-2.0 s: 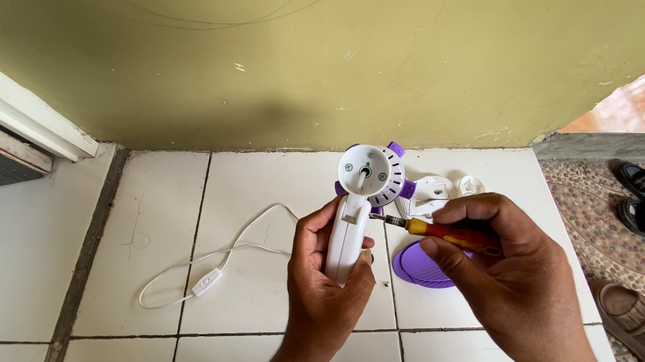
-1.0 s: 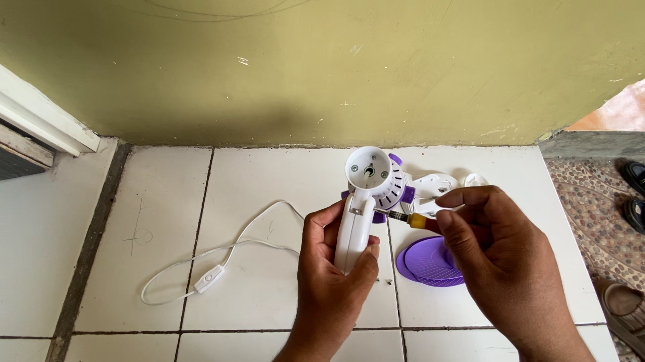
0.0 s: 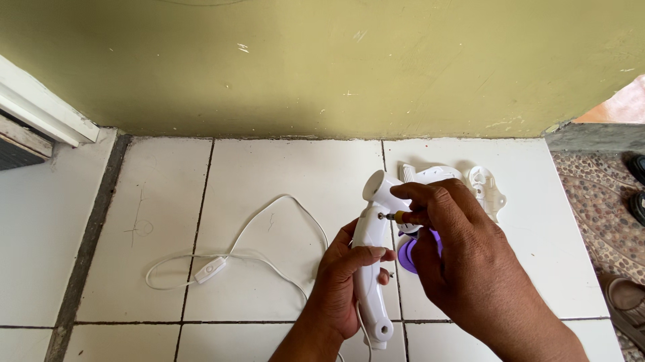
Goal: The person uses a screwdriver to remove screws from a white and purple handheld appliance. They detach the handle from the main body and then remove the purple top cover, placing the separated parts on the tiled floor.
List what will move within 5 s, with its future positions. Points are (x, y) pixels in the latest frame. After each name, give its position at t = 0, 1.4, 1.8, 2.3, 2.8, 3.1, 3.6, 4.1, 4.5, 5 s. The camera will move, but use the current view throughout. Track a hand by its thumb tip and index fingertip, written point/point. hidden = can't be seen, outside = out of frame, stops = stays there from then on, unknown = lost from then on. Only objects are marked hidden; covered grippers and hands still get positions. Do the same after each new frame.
red and yellow screwdriver: (405, 217) (412, 213) (415, 211) (412, 206) (415, 207) (416, 208) (408, 206) (413, 205) (407, 207) (408, 206)
white and purple motor housing: (387, 193) (389, 189) (390, 189) (388, 188) (383, 183) (382, 184) (379, 185) stops
curved white plastic handle: (369, 266) (368, 263) (366, 264) (365, 261) (358, 251) (356, 250) (353, 249) stops
long metal screw: (381, 215) (374, 210) (379, 210) (376, 208) (368, 202) (372, 202) (367, 202) stops
left hand: (377, 254)/(375, 222) (378, 247)/(366, 215) (380, 247)/(365, 213) (379, 246)/(362, 212) (373, 240)/(354, 204) (373, 240)/(354, 203) (370, 238)/(352, 204) stops
right hand: (413, 232)/(401, 190) (428, 222)/(414, 164) (436, 201)/(437, 170) (422, 204)/(425, 163) (422, 223)/(416, 160) (436, 198)/(436, 165) (421, 197)/(431, 165) (419, 206)/(422, 161) (424, 208)/(429, 150) (426, 194)/(433, 159)

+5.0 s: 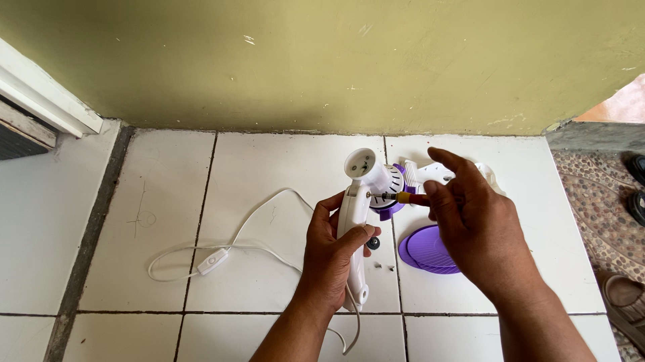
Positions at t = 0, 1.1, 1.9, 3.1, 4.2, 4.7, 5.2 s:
red and yellow screwdriver: (411, 198) (417, 206) (425, 213) (399, 215) (382, 226) (388, 229) hidden
white and purple motor housing: (378, 179) (385, 170) (401, 174) (368, 189) (355, 204) stops
curved white plastic handle: (353, 239) (366, 230) (377, 219) (352, 225) (343, 237) (340, 236) (335, 241)
long metal screw: (369, 195) (387, 202) hidden hidden hidden hidden hidden
left hand: (370, 230)/(351, 198) (384, 235)/(369, 201) (391, 238)/(379, 197) (365, 240)/(352, 206) (358, 252)/(343, 218) (355, 250)/(343, 211) (349, 243)/(336, 208)
right hand: (430, 186)/(437, 152) (392, 211)/(396, 193) (404, 208)/(423, 194) (372, 217)/(377, 215) (364, 232)/(368, 226) (372, 238)/(366, 235) (367, 268)/(369, 259)

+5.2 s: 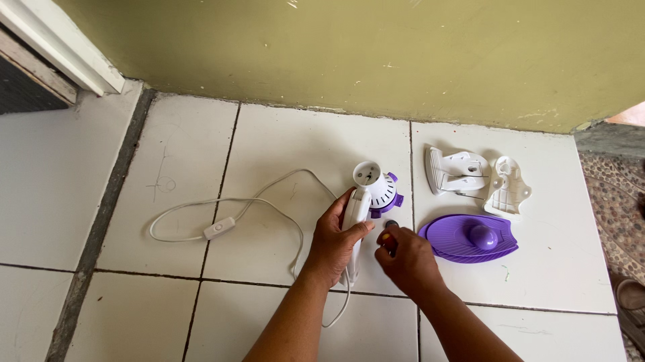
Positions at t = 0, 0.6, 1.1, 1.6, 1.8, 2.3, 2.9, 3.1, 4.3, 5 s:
white and purple motor housing: (377, 187) (366, 179) (354, 181) (367, 174) (372, 172) (369, 165) (365, 165) (368, 168) (406, 179) (430, 178)
curved white plastic handle: (355, 221) (354, 220) (354, 227) (376, 224) (390, 220) (366, 202) (353, 198) (356, 199) (360, 200) (374, 195)
left hand: (371, 224)/(357, 188) (369, 210)/(354, 182) (304, 199)/(334, 190) (331, 199)/(340, 196) (321, 199)/(326, 194) (380, 201)/(373, 196) (366, 204)/(357, 192) (364, 214)/(356, 195) (352, 218)/(376, 175) (371, 216)/(388, 174)
right hand: (381, 250)/(384, 242) (368, 234)/(374, 216) (368, 256)/(364, 214) (377, 241)/(383, 213) (395, 235)/(394, 211) (383, 226)/(377, 206) (388, 217)/(391, 216) (388, 237)/(394, 235) (393, 202)/(407, 164) (414, 193)/(432, 156)

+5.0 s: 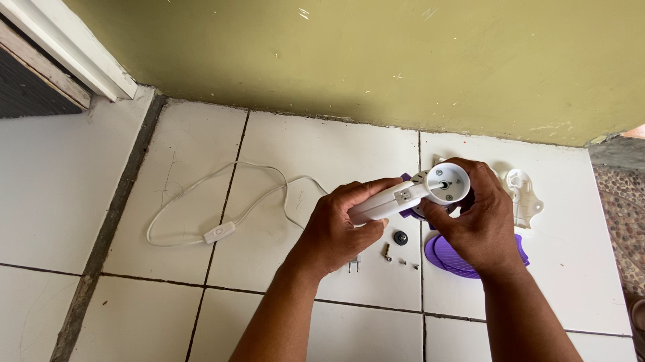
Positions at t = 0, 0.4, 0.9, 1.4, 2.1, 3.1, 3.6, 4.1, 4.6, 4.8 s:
white and purple motor housing: (439, 188) (434, 202) (449, 209) (464, 201) (481, 202) (463, 229) (466, 202) (435, 215) (399, 206) (400, 206)
curved white plastic handle: (383, 204) (365, 214) (407, 224) (405, 200) (409, 187) (379, 188) (402, 163) (385, 160) (364, 189) (357, 208)
left hand: (379, 224)/(397, 183) (378, 196)/(391, 183) (382, 197)/(419, 186) (425, 222)/(419, 190) (400, 232)/(404, 207) (318, 187)/(333, 178) (326, 196)/(352, 177) (353, 182)/(345, 149) (315, 179)/(315, 185) (328, 205)/(339, 209)
right hand: (423, 203)/(442, 167) (417, 203)/(438, 173) (444, 205)/(442, 174) (457, 202)/(462, 176) (475, 184)/(477, 169) (453, 205)/(445, 205) (465, 193)/(470, 171) (437, 195)/(431, 186) (397, 208)/(403, 189) (394, 210)/(401, 188)

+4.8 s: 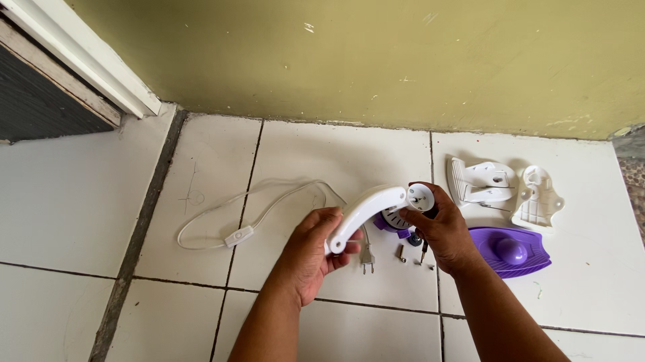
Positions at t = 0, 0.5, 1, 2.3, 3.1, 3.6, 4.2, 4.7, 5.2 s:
red and yellow screwdriver: (424, 246) (438, 242) (460, 226) (396, 264) (403, 275) (410, 277) (420, 279) (396, 254) (392, 250)
white and purple motor housing: (407, 209) (409, 199) (421, 198) (424, 204) (433, 206) (418, 228) (417, 218) (418, 219) (420, 223)
curved white plastic handle: (363, 211) (374, 219) (393, 208) (392, 205) (407, 214) (417, 212) (402, 208) stops
left hand: (334, 209)/(346, 213) (359, 212)/(383, 227) (377, 192)/(407, 200) (366, 214)/(394, 186) (383, 225)/(410, 195) (399, 214)/(415, 198) (381, 207)/(402, 187) (378, 213)/(405, 193) (373, 206)/(404, 192)
right hand: (401, 213)/(408, 191) (431, 206)/(441, 174) (489, 215)/(470, 225) (401, 244)/(382, 257) (401, 249)/(392, 271) (391, 248)/(399, 276) (410, 249)/(375, 258) (398, 254)/(372, 255) (400, 250)/(371, 255)

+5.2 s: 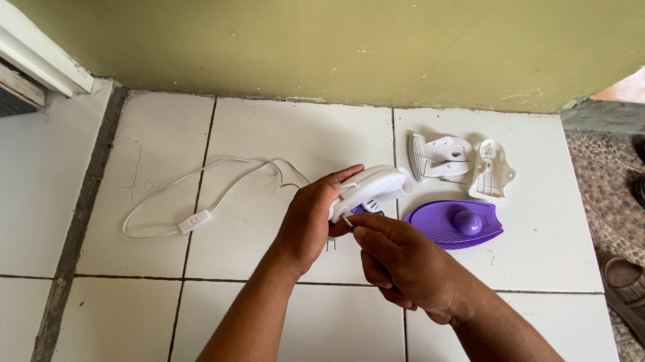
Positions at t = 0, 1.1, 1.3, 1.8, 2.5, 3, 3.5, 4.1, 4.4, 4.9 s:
red and yellow screwdriver: (353, 227) (415, 224) (410, 219) (400, 219) (386, 229) (388, 240) (360, 234) (371, 259) (357, 242) hidden
white and purple motor housing: (381, 198) (341, 157) (339, 158) (315, 156) (362, 163) (361, 164) (360, 166) (375, 175) (366, 174) (359, 172)
curved white plastic handle: (366, 188) (349, 169) (346, 168) (338, 165) (347, 183) (345, 192) (342, 198) (358, 196) (361, 197) (354, 192)
left hand: (332, 182)/(365, 167) (386, 208)/(393, 204) (384, 200)/(391, 204) (382, 200)/(385, 210) (335, 164)/(377, 170) (348, 185)/(378, 182) (333, 177)/(374, 191) (347, 218)/(353, 157) (347, 211)/(368, 186) (346, 205)/(363, 179)
right hand: (360, 227)/(332, 233) (422, 218)/(412, 222) (422, 215)/(406, 214) (407, 219)/(409, 214) (399, 220)/(367, 213) (400, 200)/(356, 208) (370, 236)/(354, 245) (370, 238)/(348, 258) (365, 239)/(365, 265) (360, 245)/(365, 260)

